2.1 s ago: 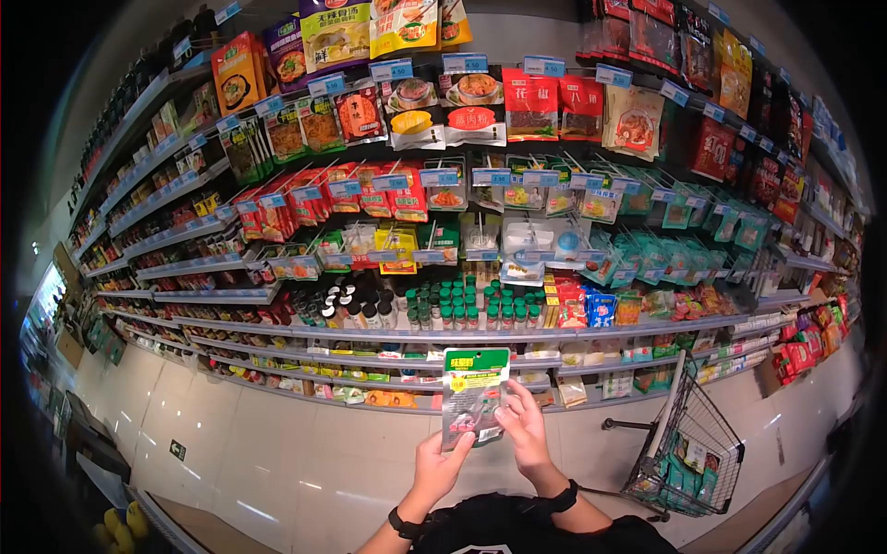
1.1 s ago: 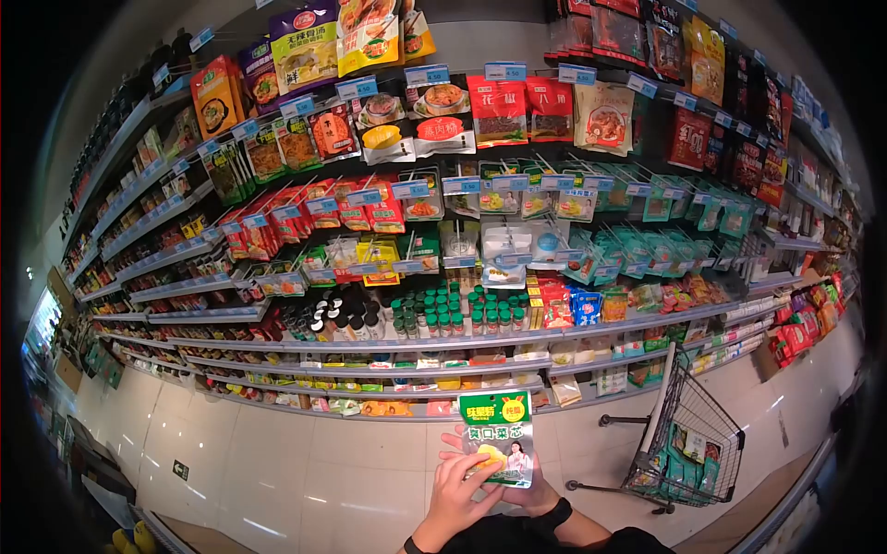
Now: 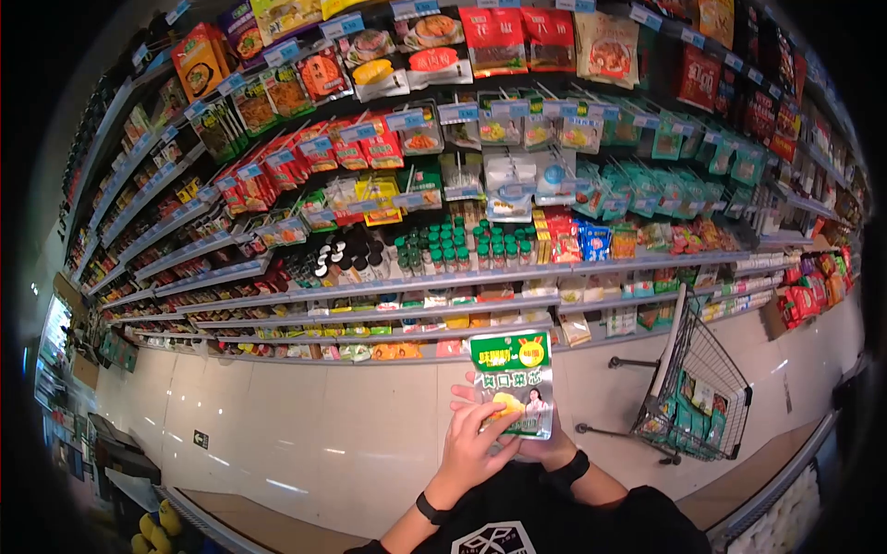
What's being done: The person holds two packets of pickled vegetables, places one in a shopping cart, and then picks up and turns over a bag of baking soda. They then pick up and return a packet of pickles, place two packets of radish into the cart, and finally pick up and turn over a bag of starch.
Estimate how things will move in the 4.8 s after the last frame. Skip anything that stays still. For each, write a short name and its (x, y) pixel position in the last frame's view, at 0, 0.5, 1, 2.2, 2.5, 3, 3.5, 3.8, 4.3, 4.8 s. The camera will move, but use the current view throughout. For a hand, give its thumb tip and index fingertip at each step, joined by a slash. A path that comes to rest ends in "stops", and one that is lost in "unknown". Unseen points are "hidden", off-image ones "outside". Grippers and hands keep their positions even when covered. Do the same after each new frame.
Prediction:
green and white pickled vegetable packet: (513, 385) (522, 377) (541, 386) (438, 371) (419, 350) (359, 354) (333, 326) (277, 301) (261, 267) (261, 248)
left hand: (515, 439)/(518, 415) (525, 433)/(526, 409) (538, 441)/(541, 414) (456, 422)/(443, 395) (429, 403)/(417, 377) (375, 393)/(364, 373) (341, 365)/(334, 350) (273, 326)/(270, 310) (249, 288)/(247, 277) (237, 240)/(230, 226)
right hand: (539, 381)/(471, 378) (555, 378)/(481, 371) (579, 364)/(499, 375) (464, 348)/(411, 360) (440, 331)/(399, 350) (383, 332)/(341, 355) (344, 297)/(311, 310) (298, 288)/(286, 299) (268, 271)/(271, 274) (259, 255)/(261, 258)

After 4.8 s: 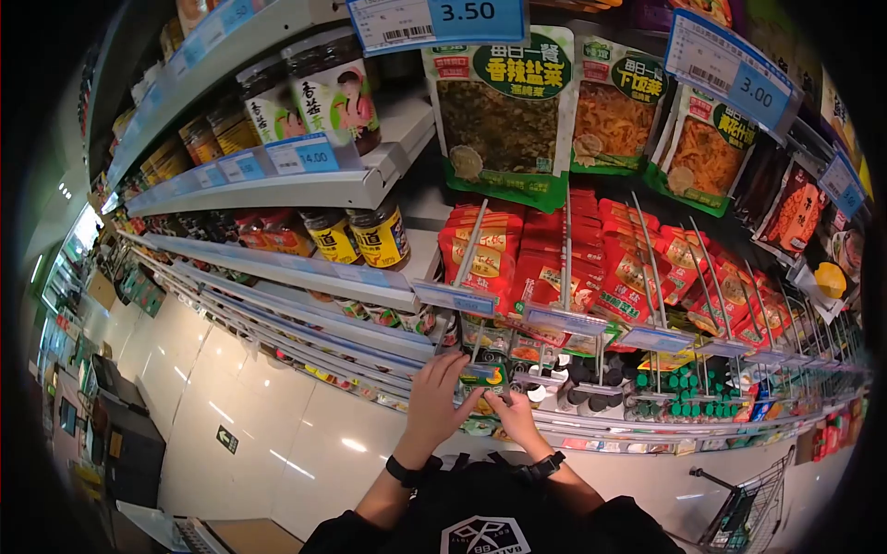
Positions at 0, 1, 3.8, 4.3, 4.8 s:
green and white pickled vegetable packet: (486, 377) (486, 351) hidden hidden hidden
wire shopping cart: (746, 510) (746, 510) (746, 510) (739, 526) (735, 528)
left hand: (478, 390)/(465, 357) (452, 393)/(456, 361) unknown
right hand: (489, 396)/(484, 394) (485, 375)/(483, 372) unknown

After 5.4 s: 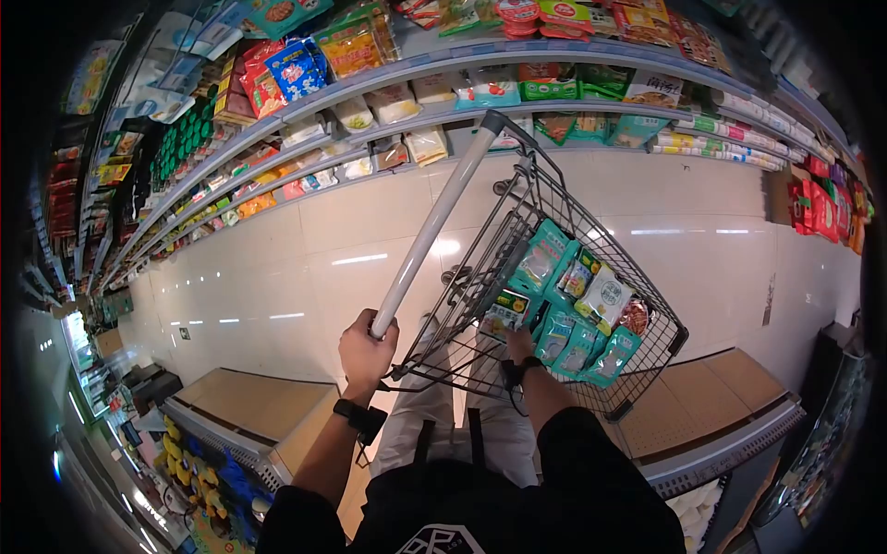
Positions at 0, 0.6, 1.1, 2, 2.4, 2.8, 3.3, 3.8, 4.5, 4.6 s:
green and white pickled vegetable packet: (504, 314) (509, 319) (499, 430) (225, 445) (185, 411) (139, 385) (102, 358) (99, 344) (87, 297) (84, 303)
wire shopping cart: (554, 291) (520, 315) (445, 455) (419, 428) (348, 366) (283, 356) (243, 348) (180, 353) stops
left hand: (391, 323)/(381, 324) (388, 332)/(380, 332) (373, 370)/(353, 348) (225, 458)/(227, 447) (190, 433)/(198, 423) unknown
right hand: (500, 328)/(511, 323) (517, 331)/(523, 334) (509, 446)/(516, 449) (361, 369)/(386, 356) (350, 364)/(363, 371) unknown

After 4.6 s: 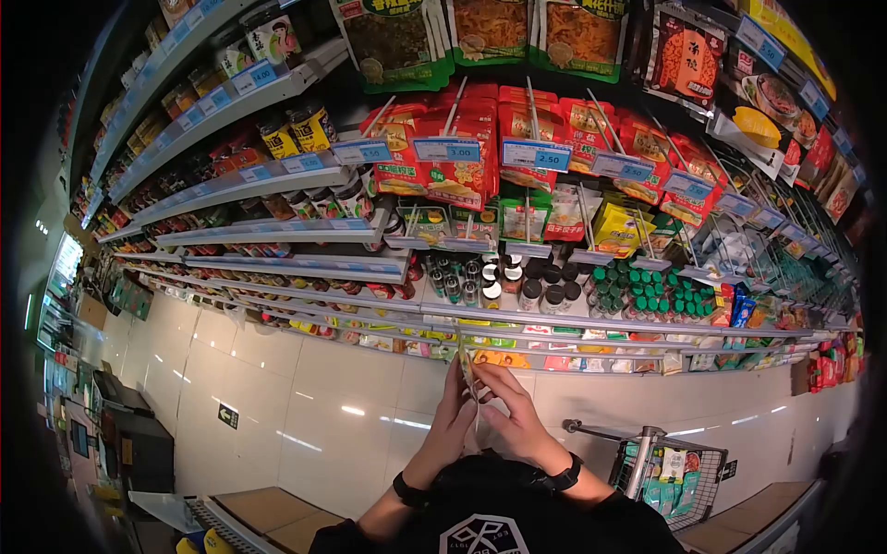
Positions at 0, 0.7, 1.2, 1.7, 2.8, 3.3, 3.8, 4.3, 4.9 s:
green and white pickled vegetable packet: (468, 377) (461, 357) (468, 360) (480, 363) (415, 353) (395, 351) (424, 274) (423, 247) (429, 237)
left hand: (477, 401)/(459, 358) (447, 369)/(460, 361) (443, 362)/(459, 363) (451, 371)/(450, 344) (390, 359)/(403, 352) (374, 355)/(382, 351) (375, 278)/(378, 257) (400, 250)/(401, 231) (392, 257)/(398, 235)
right hand: (483, 407)/(477, 369) (473, 380)/(475, 367) (487, 374)/(482, 367) (493, 373)/(489, 364) (435, 371)/(441, 357) (402, 357)/(406, 351) (432, 281)/(438, 285) (431, 253)/(433, 250) (432, 244)/(439, 241)

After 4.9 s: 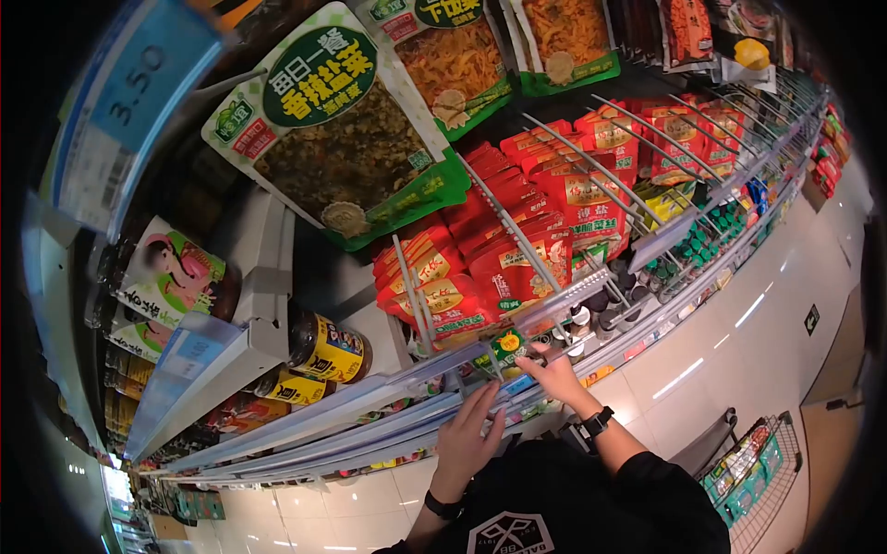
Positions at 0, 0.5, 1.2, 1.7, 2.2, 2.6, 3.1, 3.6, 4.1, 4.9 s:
wire shopping cart: (748, 478) (748, 478) (740, 514) (744, 518) (753, 493) (754, 473) (753, 440) (742, 417) (770, 387) (767, 401)
red pickled mustard packet: hidden (717, 535) (717, 535) (717, 535) (717, 535) (717, 535) (717, 535) (717, 535) (704, 424) (743, 417)
left hand: (503, 415)/(495, 390) (487, 474)/(489, 462) (547, 526)/(554, 522) (624, 550)/(631, 544) outside/(686, 551) (711, 511)/(716, 502) (708, 454)/(715, 432) (726, 401)/(719, 384) (727, 382)/(723, 372) (730, 384)/(724, 373)
right hand: (518, 362)/(519, 351) (605, 429)/(613, 419) outside (692, 550)/(682, 546) outside (703, 534)/(701, 530) (720, 492)/(723, 483) (739, 456)/(741, 451) (718, 429)/(716, 429) (754, 414)/(754, 413)

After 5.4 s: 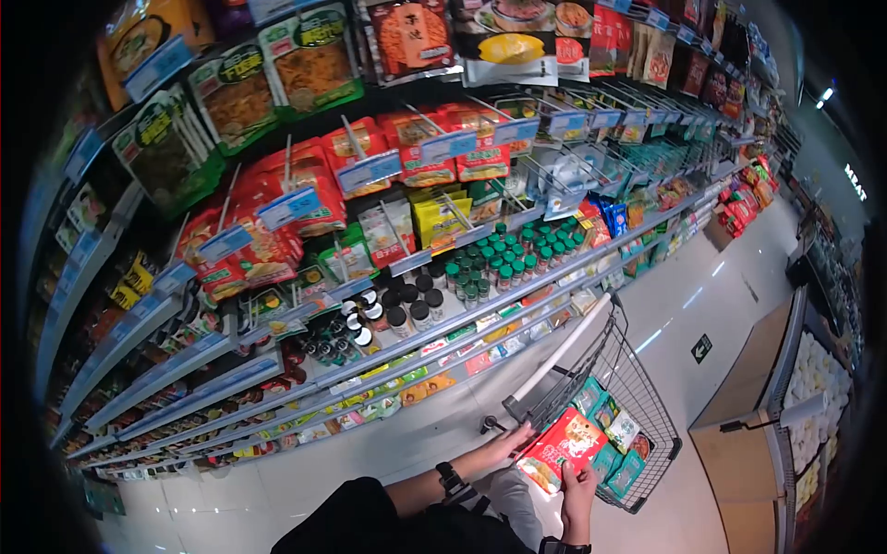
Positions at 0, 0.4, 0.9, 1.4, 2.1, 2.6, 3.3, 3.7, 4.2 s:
red pickled mustard packet: (570, 443) (492, 485) (539, 490) (593, 492) (656, 515) outside (650, 502) (641, 510) (659, 512)
red pickled mustard packet: (541, 464) (486, 447) (483, 446) (511, 441) (509, 442) (515, 425) (598, 464) (599, 456) (579, 446)
left hand: (527, 425)/(534, 432) (490, 467)/(497, 447) (465, 450)/(475, 438) (496, 451)/(502, 431) (493, 465)/(497, 434) (500, 450)/(499, 421) (587, 477)/(606, 448) (604, 478)/(598, 427) (557, 437)/(609, 452)
right hand: (568, 463)/(567, 459) (520, 469)/(531, 454) (557, 481)/(565, 465) (594, 480)/(602, 461) (656, 528)/(663, 514) outside (628, 480)/(643, 443) (619, 476)/(613, 442) (662, 488)/(630, 453)

